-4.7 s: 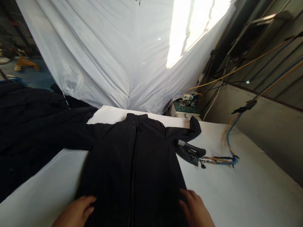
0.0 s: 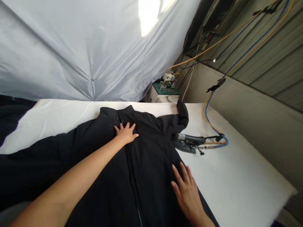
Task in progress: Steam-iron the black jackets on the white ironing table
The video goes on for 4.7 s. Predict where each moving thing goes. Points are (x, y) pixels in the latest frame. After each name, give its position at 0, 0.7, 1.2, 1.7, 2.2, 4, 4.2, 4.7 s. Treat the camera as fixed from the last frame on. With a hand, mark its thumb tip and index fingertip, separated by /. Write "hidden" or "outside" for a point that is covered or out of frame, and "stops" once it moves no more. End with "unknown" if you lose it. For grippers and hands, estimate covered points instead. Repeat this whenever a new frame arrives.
black zip jacket: (129, 167) (129, 167) (131, 183) (134, 199) stops
steam iron with hose: (187, 143) (187, 143) (187, 143) (187, 143) (187, 143) (208, 147) (240, 169) outside
left hand: (138, 133)/(135, 124) (138, 176)/(141, 157) outside/(143, 202) outside/(152, 221) outside/(156, 216) outside outside (132, 197)/(145, 189)
right hand: (175, 182)/(174, 167) outside outside outside/(197, 224) outside (193, 137)/(203, 144) (228, 153)/(241, 164) outside

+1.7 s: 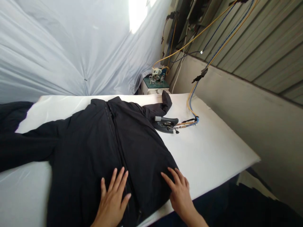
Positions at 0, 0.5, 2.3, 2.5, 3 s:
steam iron with hose: (165, 124) (165, 124) (178, 125) (191, 133) (132, 186)
left hand: (124, 189)/(126, 171) (129, 184)/(129, 168) (136, 206)/(140, 192) (89, 194)/(96, 188) (113, 158)/(123, 153)
right hand: (175, 193)/(160, 174) (170, 193)/(156, 181) (167, 118)/(175, 123) (182, 123)/(189, 129) (122, 193)/(131, 186)

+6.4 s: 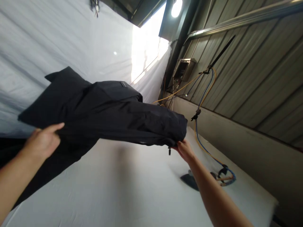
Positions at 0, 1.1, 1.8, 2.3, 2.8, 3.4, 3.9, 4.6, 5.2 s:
black zip jacket: (109, 113) (115, 153) (100, 204) (107, 206) (116, 194) (110, 201) stops
steam iron with hose: (195, 181) (195, 181) (195, 181) (195, 181) (195, 181) (195, 181) (213, 199) outside outside
right hand: (173, 142)/(173, 139) (165, 160)/(167, 159) (190, 199)/(193, 205) (195, 207)/(192, 205) (196, 208)/(196, 207) (203, 185)/(203, 175) (216, 200)/(215, 196) outside/(209, 226) outside

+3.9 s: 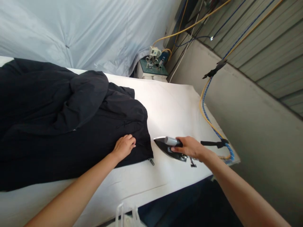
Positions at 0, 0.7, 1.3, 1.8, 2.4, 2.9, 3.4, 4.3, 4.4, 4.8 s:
steam iron with hose: (171, 148) (153, 165) (148, 168) (130, 170) (137, 165) (121, 171) (121, 170) (91, 182) (86, 183) (66, 186)
left hand: (135, 146)/(135, 145) (130, 143)/(130, 141) (99, 145)/(101, 145) (101, 152)/(100, 154) (100, 146)/(99, 148) (99, 144)/(98, 147) (95, 149)/(93, 146) outside unknown
right hand: (171, 149)/(174, 146) (148, 170)/(154, 163) (143, 170)/(148, 164) (126, 179)/(133, 168) (130, 166)/(138, 162) (112, 177)/(122, 168) (112, 175)/(120, 164) (75, 191)/(90, 178) (69, 192)/(85, 178) (42, 198)/(64, 182)

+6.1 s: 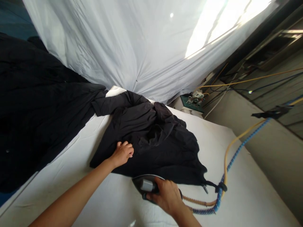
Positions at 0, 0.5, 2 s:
steam iron with hose: (151, 189) (150, 187) (119, 171)
left hand: (131, 155)/(131, 156) (131, 150)/(131, 153) (94, 157)/(93, 159)
right hand: (150, 195)/(153, 186) (149, 192)/(152, 184) (109, 178)/(123, 170)

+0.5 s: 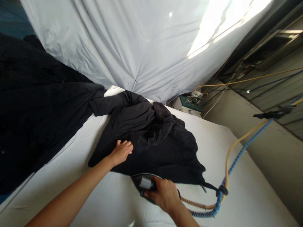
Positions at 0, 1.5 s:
steam iron with hose: (149, 187) (117, 172)
left hand: (130, 150)/(130, 153) (92, 157)/(91, 160)
right hand: (147, 193)/(151, 184) (107, 179)/(121, 171)

